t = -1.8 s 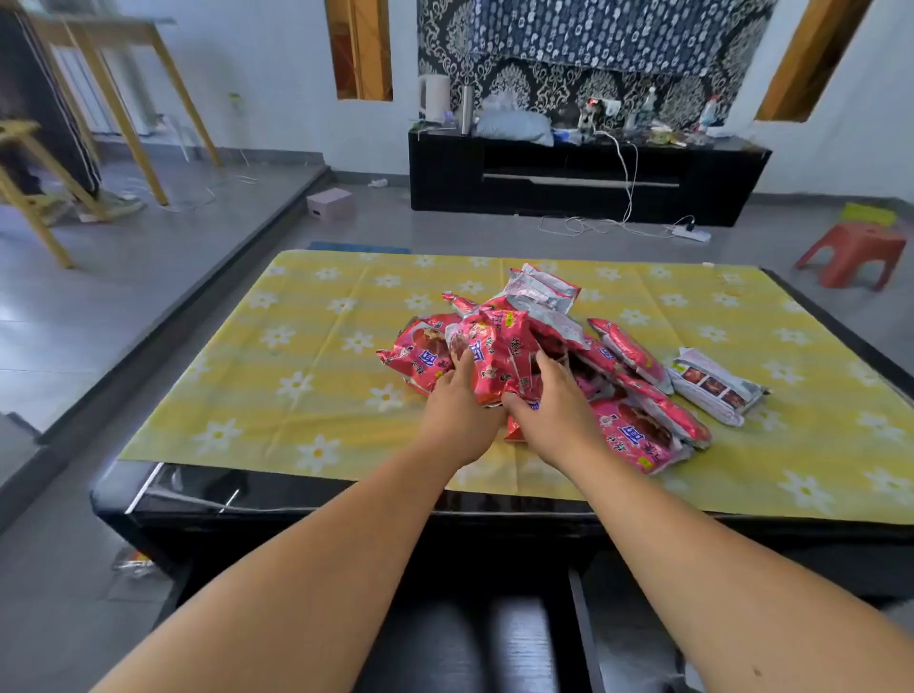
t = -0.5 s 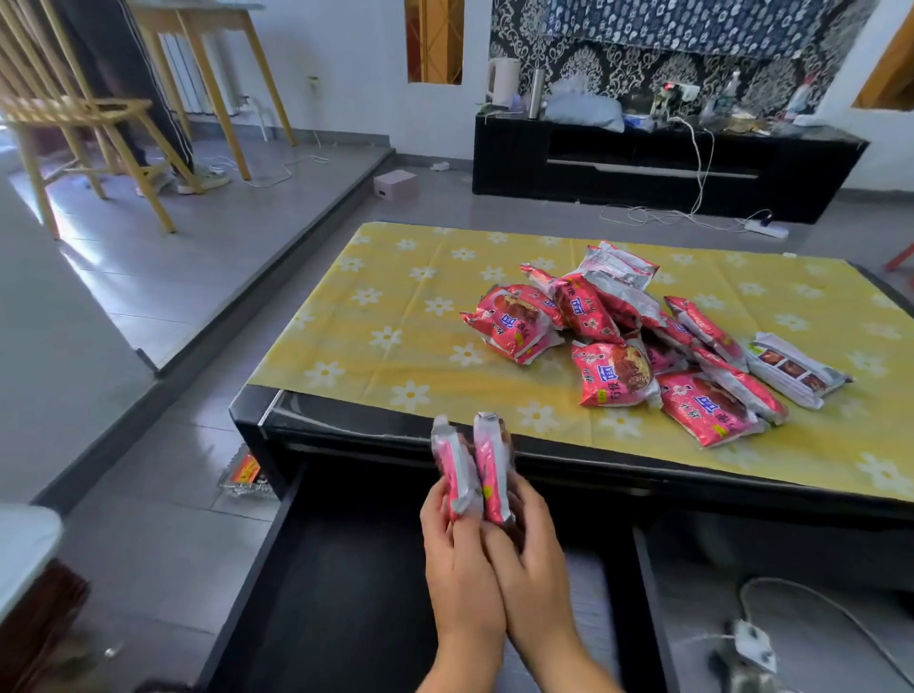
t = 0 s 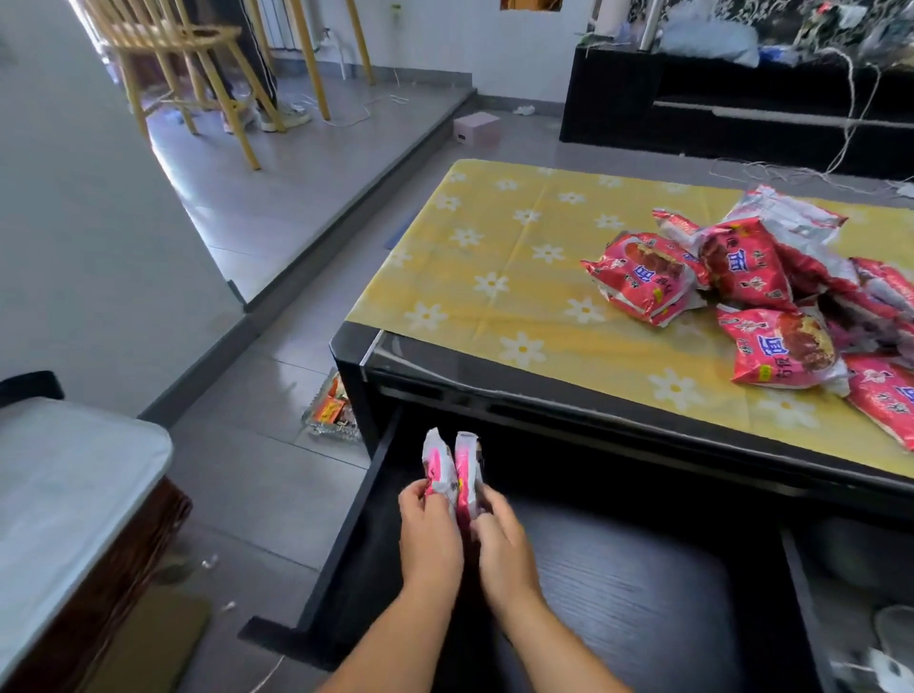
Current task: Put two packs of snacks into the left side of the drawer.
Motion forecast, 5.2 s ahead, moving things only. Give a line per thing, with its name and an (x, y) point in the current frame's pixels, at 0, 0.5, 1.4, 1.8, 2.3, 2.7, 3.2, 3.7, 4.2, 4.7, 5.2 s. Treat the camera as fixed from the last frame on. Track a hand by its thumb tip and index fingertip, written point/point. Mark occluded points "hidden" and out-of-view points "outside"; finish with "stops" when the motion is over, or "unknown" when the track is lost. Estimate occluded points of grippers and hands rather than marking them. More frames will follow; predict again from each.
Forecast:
pair of pink snack packs: (453, 472) (425, 439) (438, 443) (426, 436) (425, 434) (427, 432) (427, 428) (428, 427) (420, 446) stops
left hand: (443, 495)/(443, 478) (416, 460)/(401, 448) (423, 475)/(421, 435) (406, 439)/(434, 455) (405, 441)/(424, 456) (415, 444)/(432, 451) (411, 437)/(422, 446) (409, 438)/(421, 442) (399, 482)/(405, 471) (404, 479)/(406, 482) (447, 484)/(453, 466)
right hand: (474, 519)/(462, 482) (436, 458)/(446, 438) (446, 483)/(457, 448) (429, 473)/(449, 454) (422, 471)/(440, 437) (420, 460)/(445, 432) (432, 446)/(455, 423) (435, 473)/(449, 444) (418, 510)/(440, 470) (426, 486)/(444, 449) (471, 492)/(492, 444)

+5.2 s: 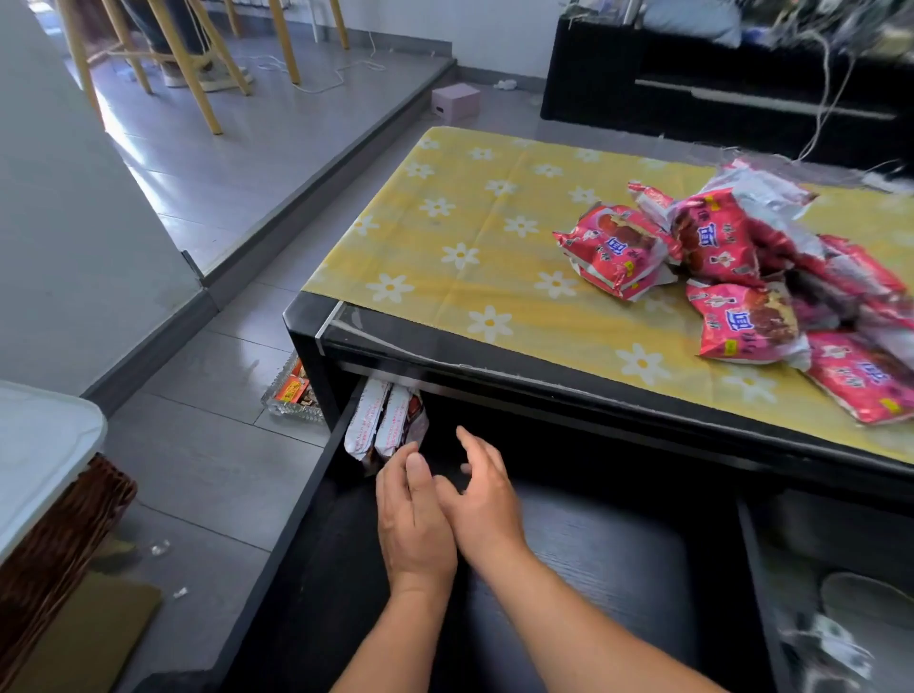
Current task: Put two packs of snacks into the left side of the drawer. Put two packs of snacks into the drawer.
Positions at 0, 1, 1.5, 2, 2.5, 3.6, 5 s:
pair of red and white snack packs: (778, 339) (733, 339) (763, 329) (552, 439) (466, 460) (443, 435) (426, 432)
left hand: (407, 462)/(416, 443) (795, 366)/(782, 298) (773, 341)/(789, 297) (575, 501)/(570, 453) (456, 508)/(456, 467) (424, 452)/(407, 466) (661, 438)/(688, 452)
right hand: (435, 470)/(459, 421) (821, 378)/(855, 341) (886, 364)/(880, 333) (612, 493)/(612, 458) (489, 508)/(478, 492) (460, 458)/(462, 445) (672, 433)/(642, 427)

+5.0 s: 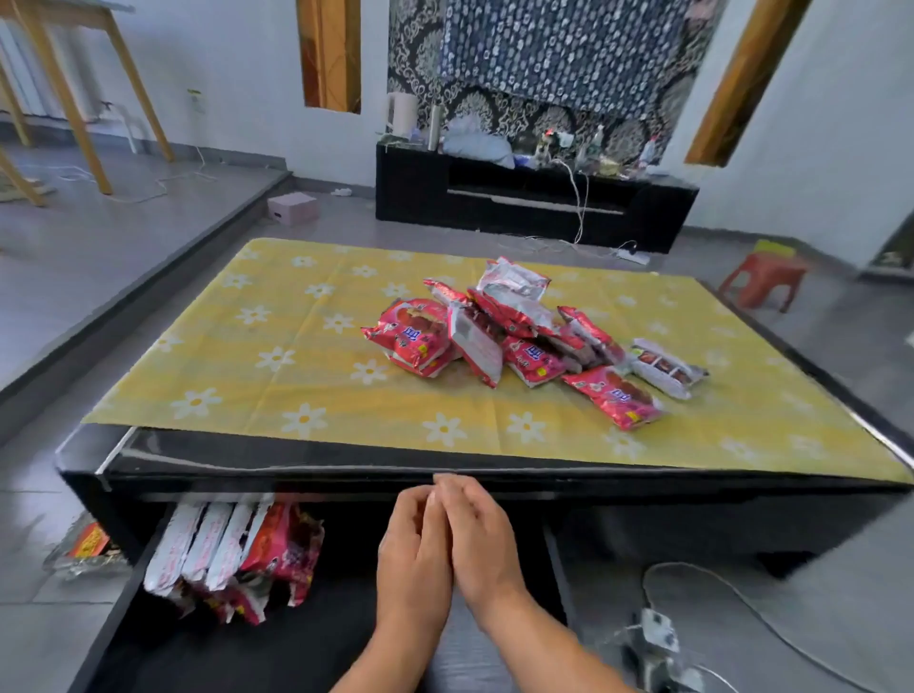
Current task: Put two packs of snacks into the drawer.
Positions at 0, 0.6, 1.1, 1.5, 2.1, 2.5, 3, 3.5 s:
red snack pack: (615, 396) (612, 401) (611, 401) (592, 417) (362, 564) (342, 533) (309, 541) (301, 539)
white-backed snack pack: (664, 369) (650, 365) (644, 367) (649, 396) (405, 566) (371, 525) (343, 530) (329, 535)
left hand: (438, 495)/(457, 501) (620, 377)/(593, 371) (617, 395)/(603, 384) (605, 409)/(593, 384) (383, 592)/(383, 563) (344, 550)/(347, 529) (303, 565)/(285, 535) (295, 578)/(321, 574)
right hand: (441, 488)/(422, 489) (673, 362)/(666, 359) (666, 385)/(653, 360) (683, 395)/(667, 382) (393, 577)/(411, 557) (349, 548)/(342, 525) (314, 543)/(313, 526) (316, 553)/(302, 554)

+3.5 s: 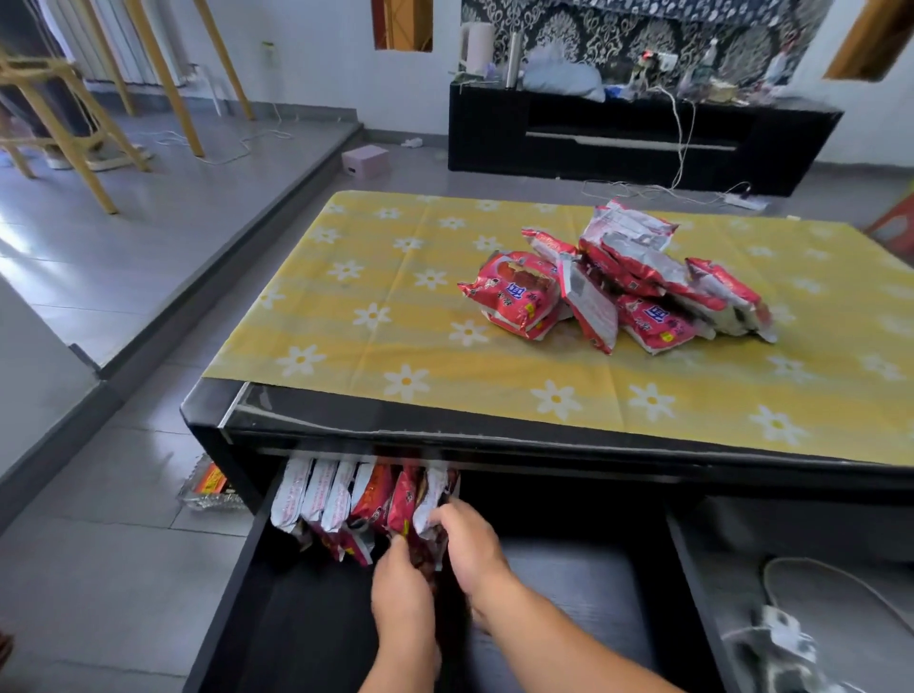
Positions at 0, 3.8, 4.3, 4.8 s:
pair of red snack packs: (513, 294) (467, 494) (485, 495) (473, 498)
right hand: (427, 520)/(414, 521) (489, 492)/(497, 470) (498, 516)/(504, 497) (481, 515)/(493, 486)

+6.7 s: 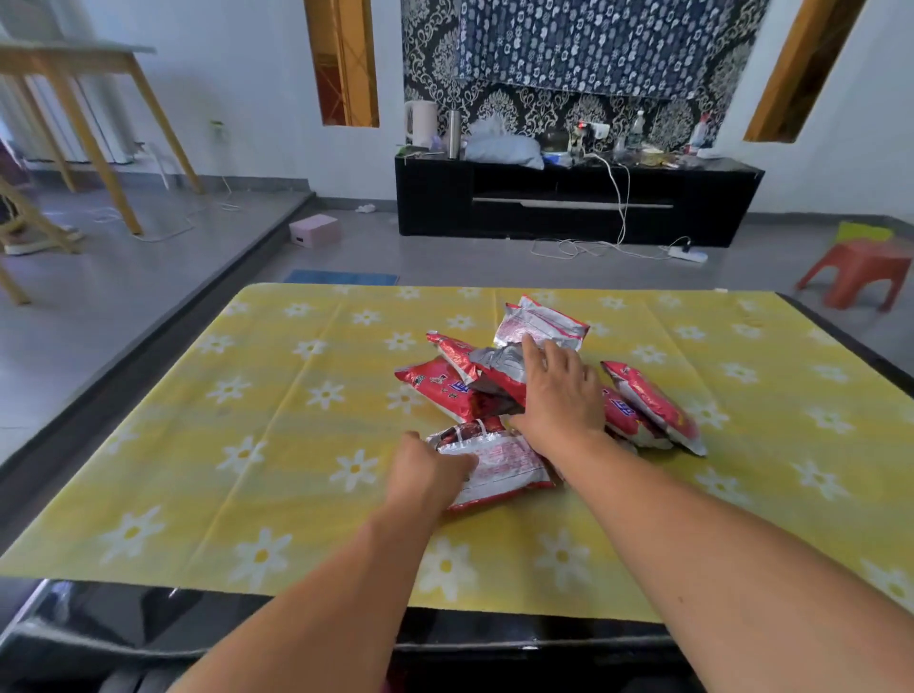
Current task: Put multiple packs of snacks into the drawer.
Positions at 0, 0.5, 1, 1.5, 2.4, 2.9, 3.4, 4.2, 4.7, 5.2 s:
silver-backed red snack pack: (491, 466) (488, 483) (410, 646) outside outside outside outside outside outside outside
pair of silver and pink snack packs: (503, 372) (537, 380) outside outside outside outside outside outside outside outside
left hand: (469, 454)/(421, 439) (475, 481)/(464, 474) outside outside outside outside outside outside outside outside
right hand: (509, 418)/(533, 332) (539, 407)/(555, 361) outside outside outside outside/(481, 688) outside outside outside outside

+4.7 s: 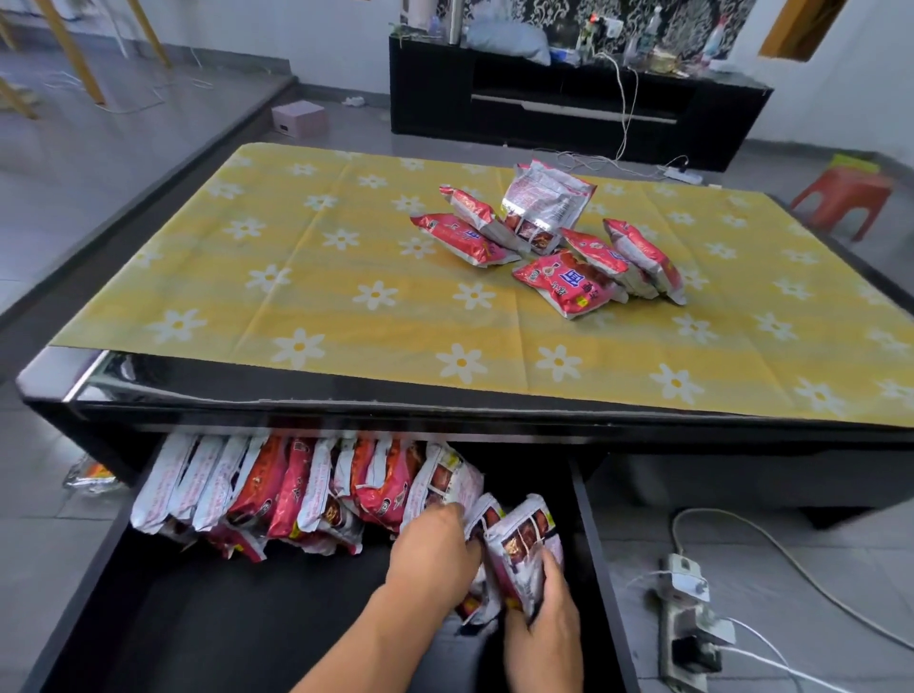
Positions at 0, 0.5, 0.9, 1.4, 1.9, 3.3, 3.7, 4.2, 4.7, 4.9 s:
pair of silver and pink snack packs: (511, 550) (480, 490) (488, 492) (465, 475) (470, 480) (508, 513) hidden hidden hidden hidden
bunch of three red snack packs: (603, 269) (603, 269) (603, 269) (603, 269) (603, 269) (603, 269) (603, 269) (596, 249) (613, 276) (606, 298)
left hand: (469, 531)/(458, 516) (478, 529)/(468, 505) (460, 521)/(433, 511) (453, 519)/(433, 486) (471, 540)/(474, 537) (521, 349)/(522, 360) (545, 268)/(544, 295) (599, 244)/(588, 253) (625, 292)/(621, 279) (619, 323)/(616, 297)
right hand: (507, 607)/(537, 548) (508, 543)/(506, 477) (519, 516)/(530, 493) (481, 487)/(476, 483) (480, 472)/(496, 455) (589, 358)/(578, 370) (665, 211)/(667, 230) (616, 231)/(622, 240) (641, 269)/(637, 268) (636, 297)/(634, 295)

